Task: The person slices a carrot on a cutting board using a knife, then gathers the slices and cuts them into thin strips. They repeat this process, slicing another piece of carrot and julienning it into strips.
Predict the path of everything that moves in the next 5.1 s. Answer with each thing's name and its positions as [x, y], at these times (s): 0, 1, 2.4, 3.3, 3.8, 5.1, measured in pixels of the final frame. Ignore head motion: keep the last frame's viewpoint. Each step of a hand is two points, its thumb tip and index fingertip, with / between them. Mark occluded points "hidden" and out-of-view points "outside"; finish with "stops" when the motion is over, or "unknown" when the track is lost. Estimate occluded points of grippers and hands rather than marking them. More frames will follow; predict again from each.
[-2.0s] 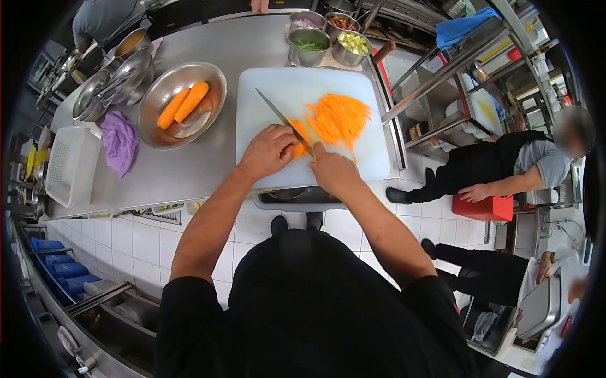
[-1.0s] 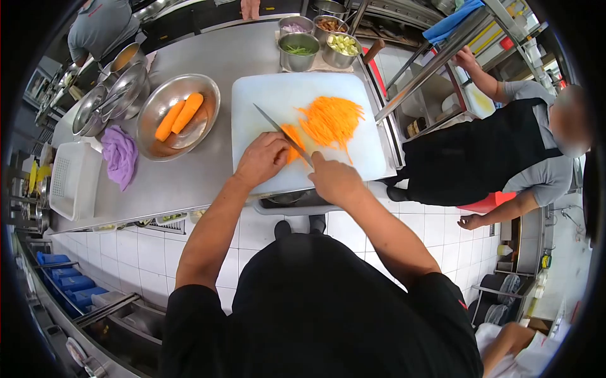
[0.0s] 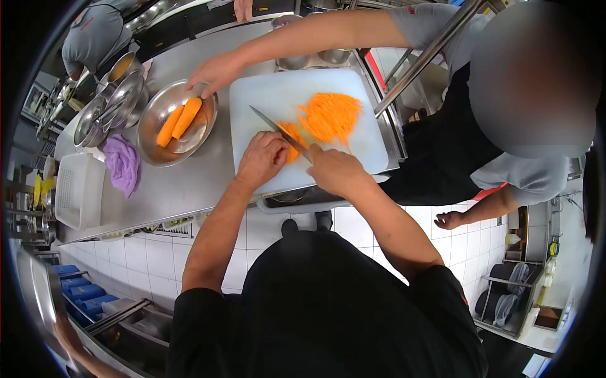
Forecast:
kitchen knife: [282, 133] [311, 122] [300, 127] [293, 124] [294, 124] [299, 131]
stack of carrot slices: [291, 144] [304, 145] stops
left hand: [283, 150]/[285, 145] [296, 145]/[297, 126] [294, 150]/[302, 143] stops
right hand: [310, 170]/[318, 157] [338, 162]/[345, 148] [329, 165]/[335, 153] [325, 161]/[330, 150] [326, 160]/[331, 147] [326, 169]/[333, 158]

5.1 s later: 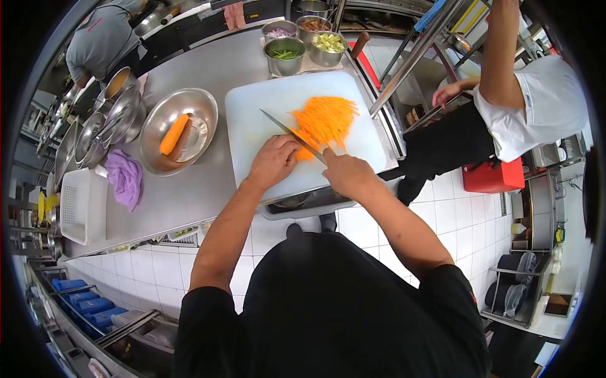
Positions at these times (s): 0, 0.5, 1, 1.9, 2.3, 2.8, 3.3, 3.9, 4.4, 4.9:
left hand: [291, 153]/[297, 147] [292, 153]/[296, 147] [292, 153]/[297, 147] [284, 165]/[285, 154] [287, 156]/[286, 146] [289, 162]/[288, 148] [290, 157]/[292, 151] [288, 160]/[291, 156] stops

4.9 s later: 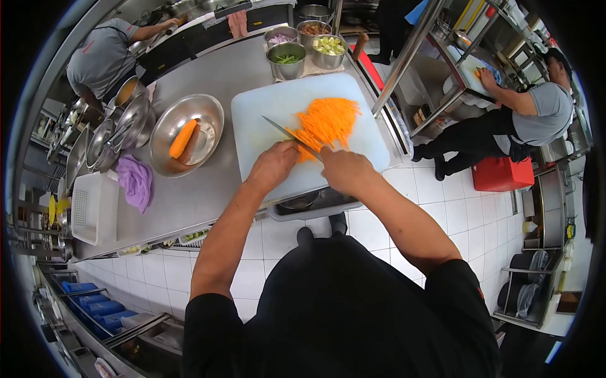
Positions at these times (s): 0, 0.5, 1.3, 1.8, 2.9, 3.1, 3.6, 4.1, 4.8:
kitchen knife: [294, 139] [287, 134] [284, 133] [288, 137] [287, 139] [282, 135] [287, 139] [282, 138] [280, 139]

